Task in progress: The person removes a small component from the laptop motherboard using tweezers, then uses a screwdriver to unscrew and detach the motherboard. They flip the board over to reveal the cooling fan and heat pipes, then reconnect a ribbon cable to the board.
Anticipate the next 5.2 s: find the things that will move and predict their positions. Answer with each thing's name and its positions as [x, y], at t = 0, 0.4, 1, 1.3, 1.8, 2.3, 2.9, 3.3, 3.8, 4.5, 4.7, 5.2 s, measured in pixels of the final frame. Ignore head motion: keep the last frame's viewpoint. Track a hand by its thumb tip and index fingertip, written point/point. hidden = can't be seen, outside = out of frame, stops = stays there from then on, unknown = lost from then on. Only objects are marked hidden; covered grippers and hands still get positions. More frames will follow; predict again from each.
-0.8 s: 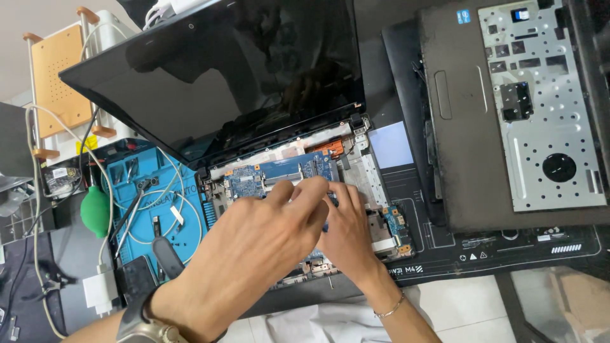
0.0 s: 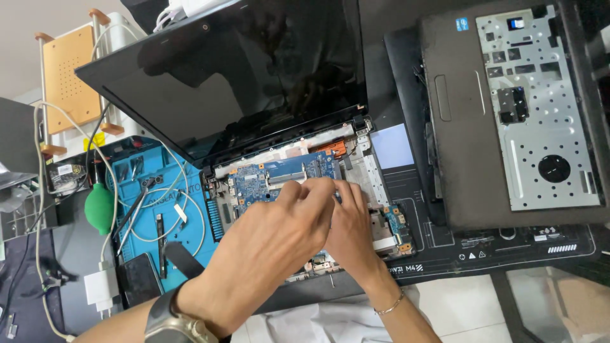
left hand: [297, 220]/[296, 201] [288, 214]/[284, 203] [292, 215]/[287, 202] [283, 210]/[285, 193] [266, 216]/[274, 194] [265, 221]/[258, 221] [273, 220]/[269, 212] [278, 223]/[286, 202] [280, 219]/[281, 206] [272, 216]/[272, 203] [274, 219]/[276, 201] [268, 221]/[263, 217]

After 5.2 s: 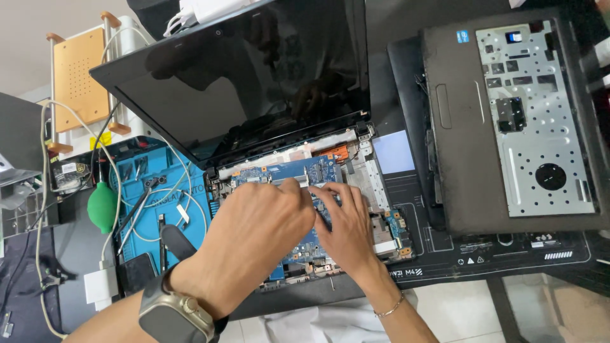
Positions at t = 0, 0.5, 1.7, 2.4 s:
black-handled screwdriver: hidden hidden [233, 197] [244, 211]
left hand: [276, 219]/[272, 215] [280, 221]/[271, 221] [234, 205]/[218, 201] [249, 231]/[244, 231]

